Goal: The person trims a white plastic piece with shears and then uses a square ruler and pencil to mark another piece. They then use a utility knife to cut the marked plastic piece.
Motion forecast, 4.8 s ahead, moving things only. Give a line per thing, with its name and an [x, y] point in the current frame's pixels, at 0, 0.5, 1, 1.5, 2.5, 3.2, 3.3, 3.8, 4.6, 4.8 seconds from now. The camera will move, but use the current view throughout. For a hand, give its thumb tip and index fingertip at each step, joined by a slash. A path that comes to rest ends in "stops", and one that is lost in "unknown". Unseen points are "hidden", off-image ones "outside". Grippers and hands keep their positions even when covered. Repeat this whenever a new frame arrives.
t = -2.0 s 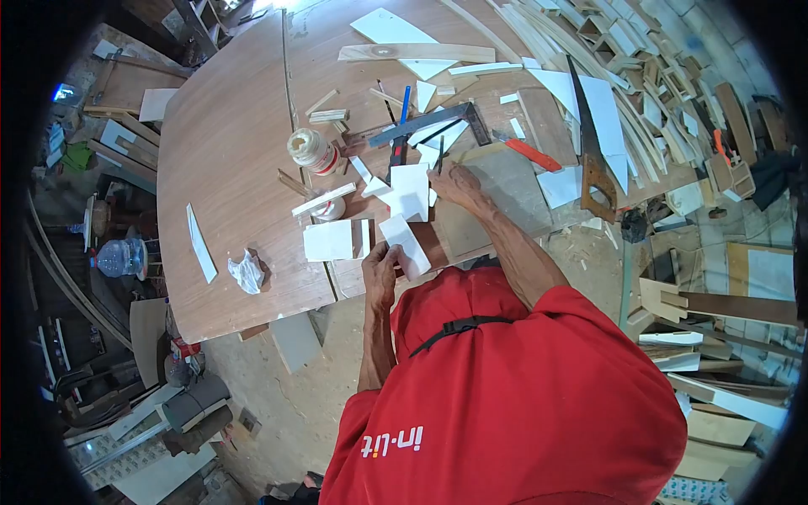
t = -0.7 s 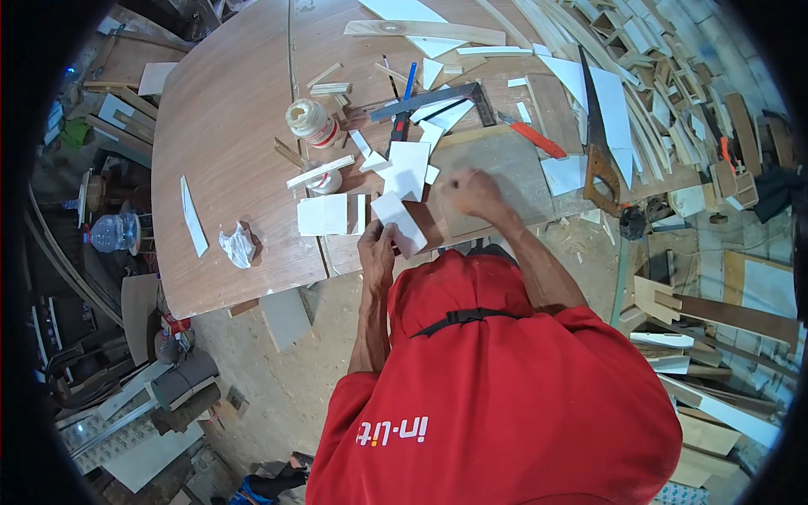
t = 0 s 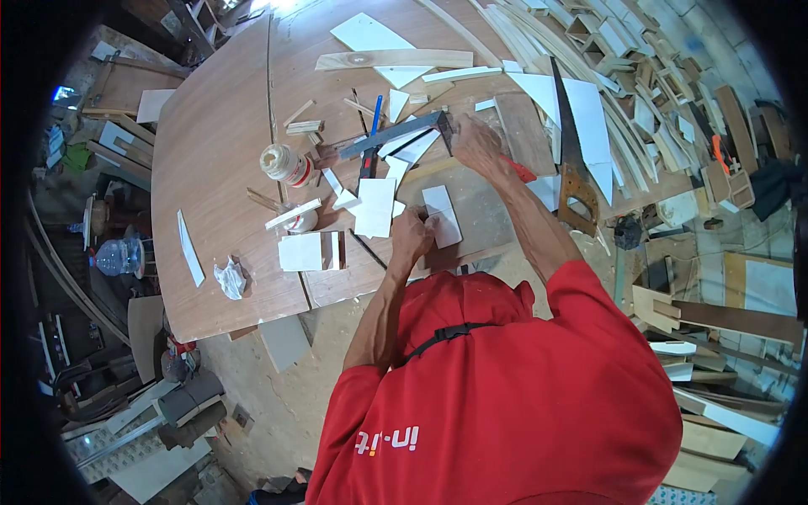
small white rectangular plastic piece: [442, 216] [459, 203] stops
metal try square with dark handle: [407, 128] [405, 128] [406, 126] [407, 112] [493, 227] [492, 205] [485, 201] [498, 172] [463, 205] [463, 204]
left hand: [436, 219]/[427, 220] [441, 252]/[428, 213] [439, 251]/[430, 214] [444, 251]/[431, 213] [471, 227]/[449, 197] [459, 220]/[450, 199] [459, 220]/[450, 199] [454, 203]/[447, 193] [412, 174]/[412, 184] [414, 178]/[410, 182]
right hand: [457, 134]/[461, 125] [437, 125]/[447, 115] [438, 116]/[435, 109] [444, 101]/[441, 99] [516, 254]/[516, 251] [509, 228]/[508, 228] [505, 225]/[504, 224] [530, 214]/[527, 209] [499, 238]/[483, 235] [491, 239]/[489, 224]

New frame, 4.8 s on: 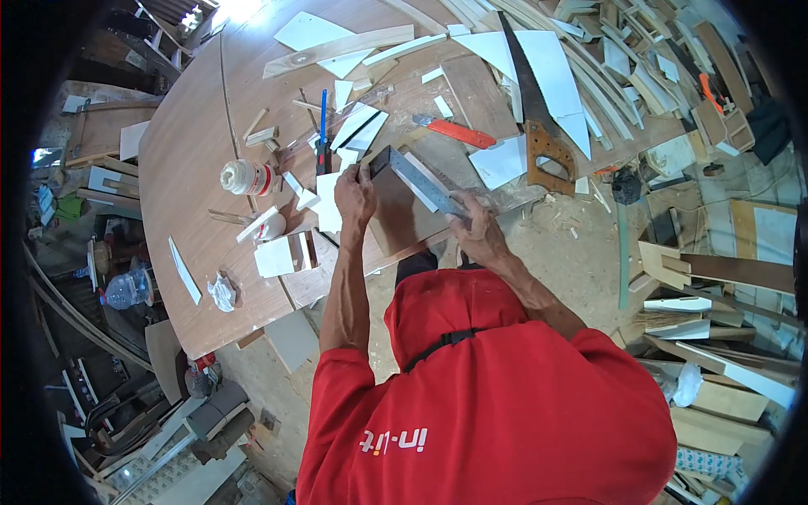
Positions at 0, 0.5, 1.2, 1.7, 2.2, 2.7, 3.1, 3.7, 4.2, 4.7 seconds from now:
left hand: [364, 166]/[364, 170] [382, 175]/[369, 168] [387, 187]/[390, 158] [378, 184]/[381, 158] [390, 184]/[394, 158] [392, 181]/[391, 157] [396, 180]/[391, 156] [418, 177]/[392, 157] stops
right hand: [452, 216]/[449, 200] [449, 221]/[451, 195] [440, 179]/[433, 166] [424, 197]/[433, 164] [430, 206]/[438, 173] [433, 201]/[443, 170] [431, 202]/[438, 171] [431, 205]/[438, 171] [429, 199]/[441, 173] [427, 188]/[434, 174]

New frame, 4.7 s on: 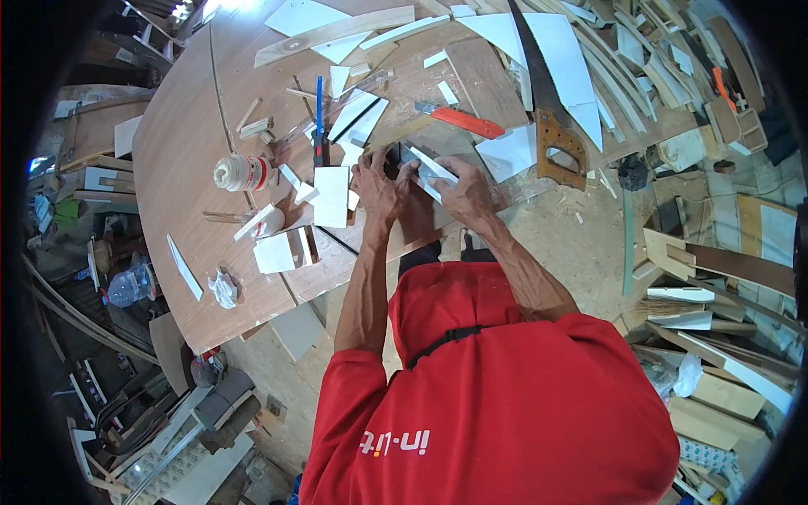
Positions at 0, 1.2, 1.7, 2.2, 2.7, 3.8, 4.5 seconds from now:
small white rectangular plastic piece: [431, 168] [401, 143] [427, 149] [424, 150] [422, 155] [417, 161] [411, 162]
metal try square with dark handle: [424, 177] [426, 141] [411, 155] [408, 156] [405, 156] [402, 165] [395, 167]
left hand: [417, 165]/[388, 150] [419, 139]/[421, 131] [408, 138]/[414, 129] [396, 141]/[410, 130] [390, 142]/[410, 133] [390, 152]/[400, 137] [384, 152]/[394, 140]
right hand: [431, 181]/[439, 165] [458, 184]/[460, 203] [446, 196]/[449, 218] [444, 200]/[445, 220] [443, 199]/[443, 221] [437, 205]/[440, 228] [434, 206]/[435, 219]

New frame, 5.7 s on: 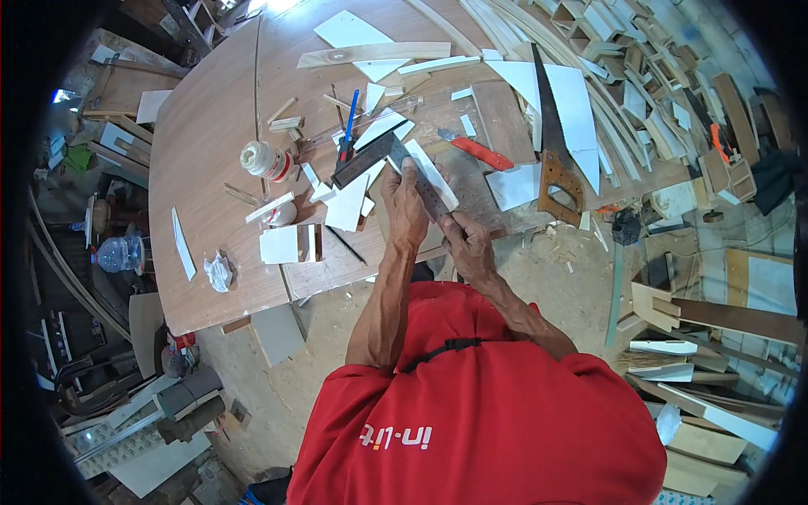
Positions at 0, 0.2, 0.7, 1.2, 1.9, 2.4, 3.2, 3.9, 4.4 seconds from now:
small white rectangular plastic piece: [429, 175] [429, 176] [415, 183] [402, 187] [350, 211] [301, 259] [359, 227] [400, 210] [403, 205]
metal try square with dark handle: [417, 178] [416, 179] [404, 188] [396, 200] [346, 223] [303, 271] [351, 236] [402, 222] [405, 216]
black pencil: [346, 245] [346, 245] [346, 245] [346, 245] [346, 245] [330, 245] [381, 199] [430, 217] [432, 207]
left hand: [408, 161]/[419, 156] [408, 162]/[419, 157] [392, 168]/[401, 162] [385, 181]/[395, 179] [335, 212]/[341, 206] [287, 263]/[293, 256] [342, 228]/[349, 224] [394, 211]/[400, 208] [396, 204]/[402, 202]
right hand: [445, 218]/[444, 233] [444, 219]/[443, 233] [435, 224]/[430, 226] [409, 213]/[406, 212] [393, 193]/[386, 213] [350, 261]/[352, 248] [369, 202]/[372, 196] [410, 207]/[405, 197] [412, 198]/[410, 191]

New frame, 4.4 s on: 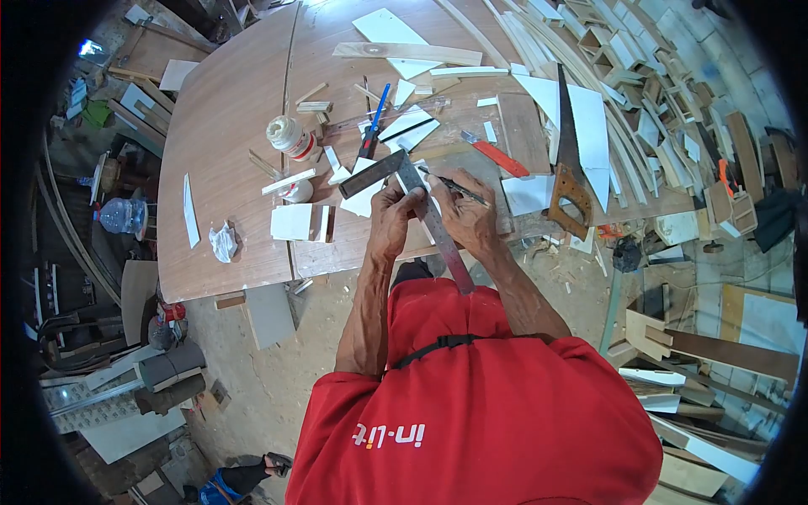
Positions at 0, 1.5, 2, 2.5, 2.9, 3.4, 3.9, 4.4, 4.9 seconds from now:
small white rectangular plastic piece: [424, 193] [416, 176] [409, 166] [421, 173] [435, 183] [445, 189] [447, 194] [442, 196] [451, 193]
metal try square with dark handle: [424, 203] [487, 163] [506, 174] [506, 183] [507, 186] [500, 188] [487, 190] [481, 177] [477, 177]
black pencil: [460, 189] [520, 211] [530, 223] [533, 231] [533, 234] [533, 238] [524, 238] [515, 226] [513, 223]
left hand: [418, 191]/[423, 190] [410, 184]/[416, 179] [406, 181]/[407, 176] [420, 188]/[418, 180] [428, 194]/[429, 188] [433, 194]/[440, 183] [432, 194]/[441, 187] [433, 198]/[440, 191] [442, 195]/[436, 199]
right hand: [437, 185]/[435, 178] [498, 202]/[490, 205] [516, 212]/[507, 213] [515, 219]/[508, 218] [516, 224]/[508, 221] [512, 226]/[505, 225] [499, 228]/[493, 224] [493, 215]/[486, 213] [490, 212]/[486, 211]

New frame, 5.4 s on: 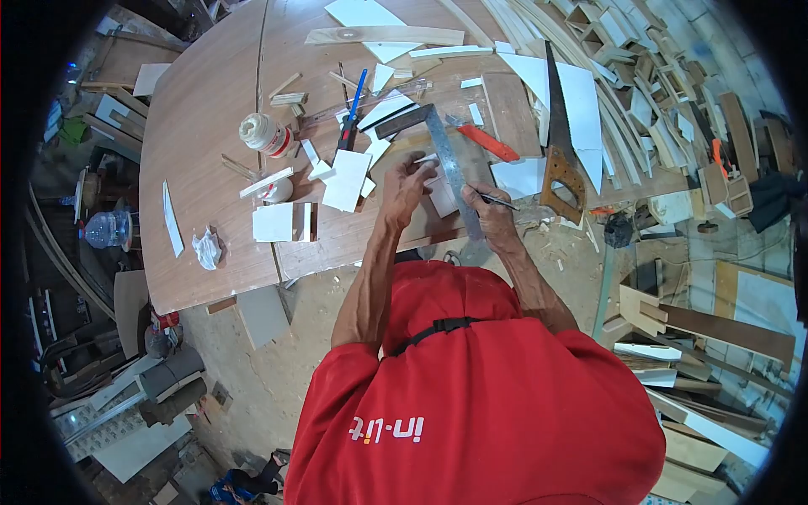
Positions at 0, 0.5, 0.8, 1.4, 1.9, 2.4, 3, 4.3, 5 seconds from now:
metal try square with dark handle: [446, 154] [423, 155] [441, 146] [511, 172] [526, 186] [502, 188] [481, 201] [456, 190] [422, 191]
black pencil: [494, 198] [512, 184] [543, 192] [551, 234] [559, 257] [527, 259] [499, 264] [480, 210] [464, 163]
left hand: [430, 161]/[430, 156] [424, 159]/[423, 151] [441, 160]/[452, 151] [433, 180]/[449, 154] [431, 198]/[449, 171] [420, 203]/[412, 167] [420, 223]/[426, 181] [426, 237]/[429, 223] [426, 254]/[423, 227]
right hand: [462, 191]/[458, 188] [504, 170]/[485, 172] [528, 166]/[508, 178] [536, 214]/[525, 215] [548, 242]/[539, 238] [515, 242]/[507, 242] [489, 249]/[482, 248] [459, 196]/[462, 196] [449, 176]/[448, 154]

